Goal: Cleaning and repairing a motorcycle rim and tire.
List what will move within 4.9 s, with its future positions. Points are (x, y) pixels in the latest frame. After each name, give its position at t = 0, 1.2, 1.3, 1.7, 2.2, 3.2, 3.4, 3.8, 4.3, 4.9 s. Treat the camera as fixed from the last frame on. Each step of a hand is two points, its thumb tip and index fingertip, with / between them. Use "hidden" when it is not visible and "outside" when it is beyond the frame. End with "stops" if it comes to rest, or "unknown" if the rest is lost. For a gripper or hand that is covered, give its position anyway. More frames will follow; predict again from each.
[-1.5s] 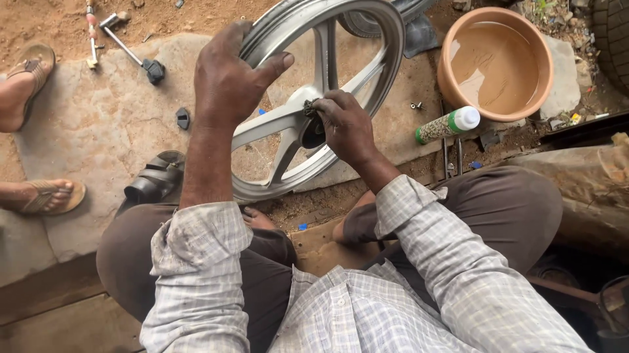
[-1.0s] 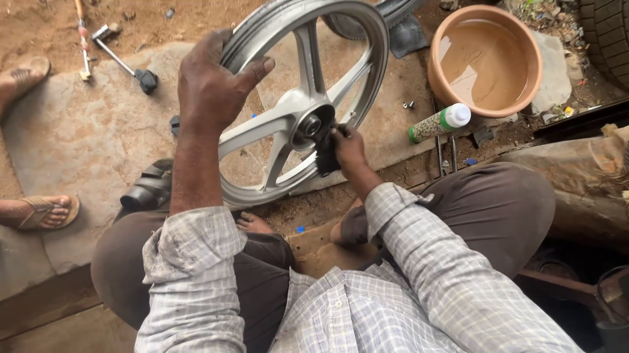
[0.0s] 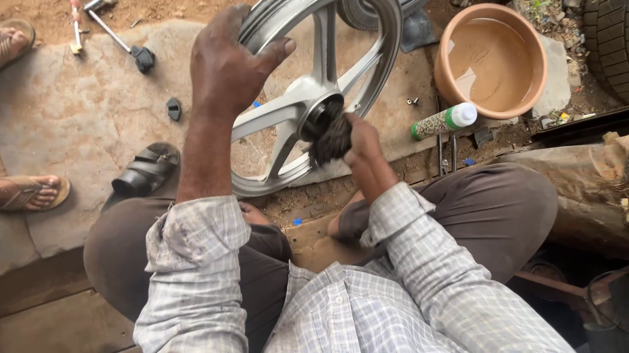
dark dirty cleaning rag: (331, 142) (304, 159) (283, 164) (372, 109) (359, 138) (284, 182) (281, 180) (256, 173) (305, 187) (299, 150)
left hand: (294, 47)/(253, 19) (283, 42)/(244, 18) (284, 42)/(244, 15) (287, 43)/(244, 13) (285, 47)/(244, 15) (302, 53)/(258, 16) (304, 59)/(262, 9) (302, 67)/(265, 1) (288, 52)/(263, 6) (292, 50)/(268, 0)
right hand: (346, 115)/(334, 115) (305, 139)/(303, 132) (300, 136)/(299, 130) (341, 122)/(327, 115) (372, 113)/(363, 106) (276, 168)/(286, 154) (270, 159)/(276, 156) (255, 141)/(245, 147) (298, 166)/(300, 170) (301, 141)/(303, 127)

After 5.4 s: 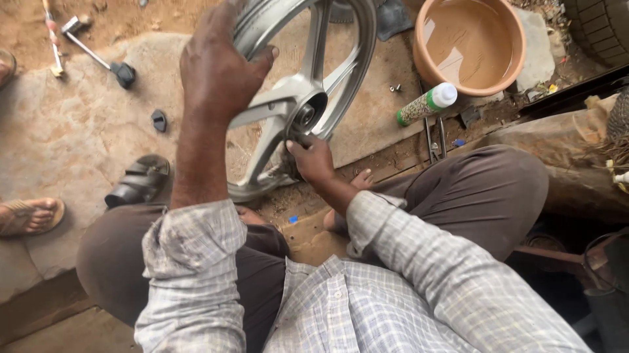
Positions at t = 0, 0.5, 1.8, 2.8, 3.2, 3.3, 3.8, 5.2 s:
silver five-spoke motorcycle wheel rim: (299, 101) (296, 103) (299, 103) (301, 106) (305, 103) (305, 102) (298, 107) (277, 103)
dark dirty cleaning rag: (292, 159) (345, 96) (291, 168) (244, 190) (298, 173) (314, 166) (325, 130) (435, 74)
left hand: (273, 50)/(242, 4) (275, 50)/(247, 4) (273, 50)/(239, 2) (280, 77)/(243, 7) (271, 62)/(239, 11) (268, 62)/(236, 9) (258, 66)/(230, 24) (61, 93)/(69, 104)
right hand: (293, 146)/(291, 140) (331, 114)/(315, 109) (296, 152)/(294, 132) (237, 151)/(230, 155) (288, 162)/(287, 159) (304, 148)/(304, 145) (319, 139)/(308, 126) outside/(443, 2)

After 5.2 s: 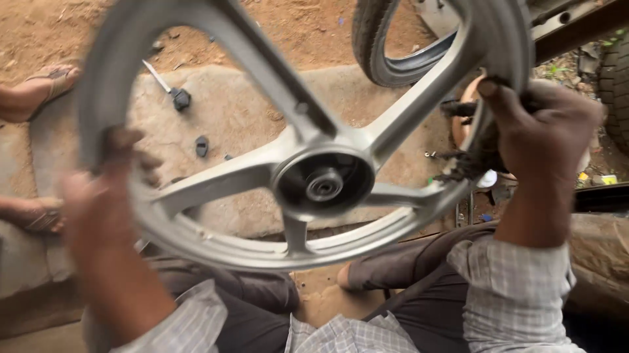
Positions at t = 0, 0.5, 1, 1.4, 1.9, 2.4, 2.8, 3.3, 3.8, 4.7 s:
silver five-spoke motorcycle wheel rim: (320, 162) (325, 157) (341, 148) (340, 155) (341, 156) (342, 160) (327, 152) (323, 146) stops
dark dirty cleaning rag: (479, 155) (503, 155) (502, 146) (462, 136) (447, 137) (439, 134) (386, 176) (382, 149) (335, 196) (323, 192)
left hand: (132, 130)/(133, 133) (125, 125)/(139, 122) (163, 124)/(181, 126) (206, 133)/(200, 131) (284, 151)/(245, 137) (319, 145)/(285, 111) (279, 109)/(258, 100) (267, 106)/(251, 98) (267, 110)/(251, 102) (262, 108)/(237, 99)
right hand: (491, 84)/(497, 91) (523, 90)/(527, 95) (525, 88)/(527, 96) (475, 89)/(482, 93) (444, 102)/(452, 93) (446, 100)/(463, 80) (406, 155)/(403, 154) (370, 153)/(387, 147) (338, 181)/(349, 179) (321, 183)/(327, 181)

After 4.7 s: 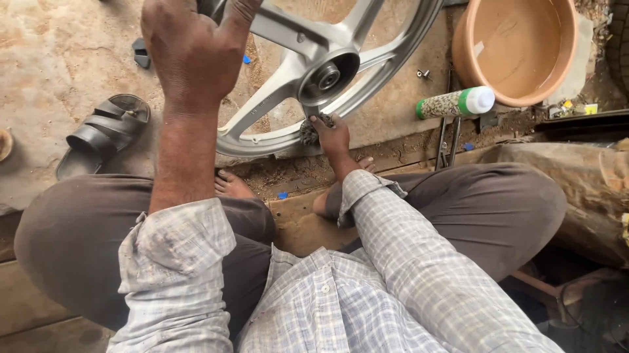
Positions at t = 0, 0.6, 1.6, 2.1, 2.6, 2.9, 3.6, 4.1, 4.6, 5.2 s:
silver five-spoke motorcycle wheel rim: (322, 65) (324, 64) (327, 71) (327, 70) (328, 70) (326, 72) (327, 73) (339, 73) (347, 75) (342, 72)
dark dirty cleaning rag: (313, 128) (329, 118) (327, 140) (259, 141) (268, 139) (270, 132) (265, 136) (273, 145) (237, 136) (264, 142)
left hand: (254, 1)/outside (257, 10)/outside outside unknown
right hand: (312, 118)/(317, 117) (325, 118)/(334, 115) (317, 135)/(325, 128) (256, 145)/(263, 142) (267, 142)/(265, 134) (266, 139)/(262, 132) (265, 141)/(271, 136) (269, 151)/(274, 153) (237, 146)/(238, 130) (265, 150)/(261, 133)

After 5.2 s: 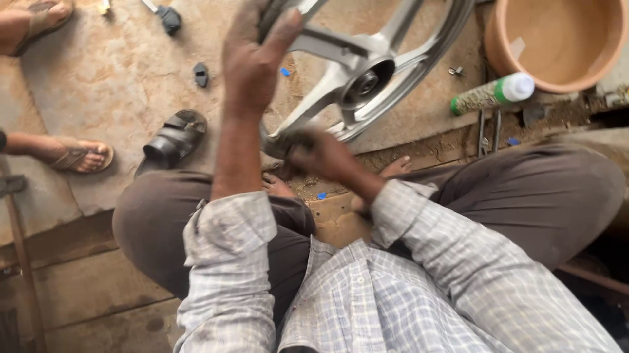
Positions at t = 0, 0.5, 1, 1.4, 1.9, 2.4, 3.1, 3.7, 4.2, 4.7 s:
silver five-spoke motorcycle wheel rim: (362, 70) (358, 74) (367, 60) (379, 50) (389, 57) (379, 63) (383, 65) (387, 57) (391, 69) (384, 61)
dark dirty cleaning rag: (293, 143) (307, 105) (332, 96) (329, 45) (329, 76) outside (423, 50) (452, 30) (441, 60) (390, 109)
left hand: (295, 15)/outside (317, 31)/(289, 8) (301, 14)/outside (289, 10)/outside (323, 15)/(307, 3) (353, 40)/(309, 7) (352, 43)/(311, 3) (345, 37)/outside (348, 43)/(312, 4) (335, 36)/(297, 6)
right hand: (294, 150)/(290, 135) (307, 122)/(303, 118) (333, 102)/(332, 88) (332, 63)/(342, 42) (329, 64)/(322, 69) (449, 3)/outside (436, 46)/(436, 34) (446, 46)/(451, 35) (439, 66)/(451, 65) (392, 97)/(383, 101)

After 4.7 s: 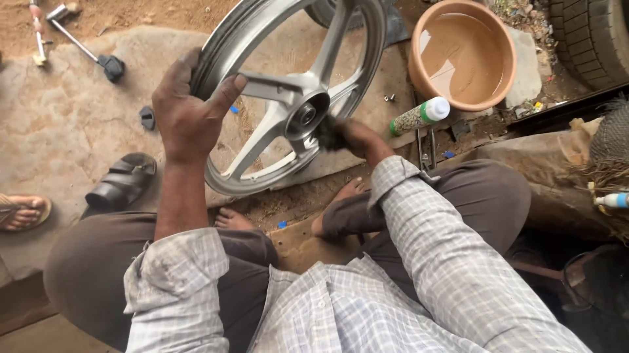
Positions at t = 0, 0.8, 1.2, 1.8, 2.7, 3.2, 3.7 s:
silver five-spoke motorcycle wheel rim: (301, 102) (306, 121) (307, 123) (271, 123) (254, 120) (243, 121) (249, 121)
dark dirty cleaning rag: (331, 135) (418, 25) (413, 87) (348, 98) (298, 149) (293, 142) (284, 168)
left hand: (247, 85)/(210, 59) (279, 107)/(240, 49) (310, 68)/(253, 36) (241, 74)/(184, 55) (174, 73)/(147, 60) (147, 73)/(141, 84) (123, 88)/(116, 98)
right hand: (331, 125)/(324, 128) (417, 42)/(414, 38) (405, 103)/(410, 90) (351, 93)/(359, 87) (288, 161)/(291, 156) (299, 150)/(296, 147) (267, 184)/(271, 181)

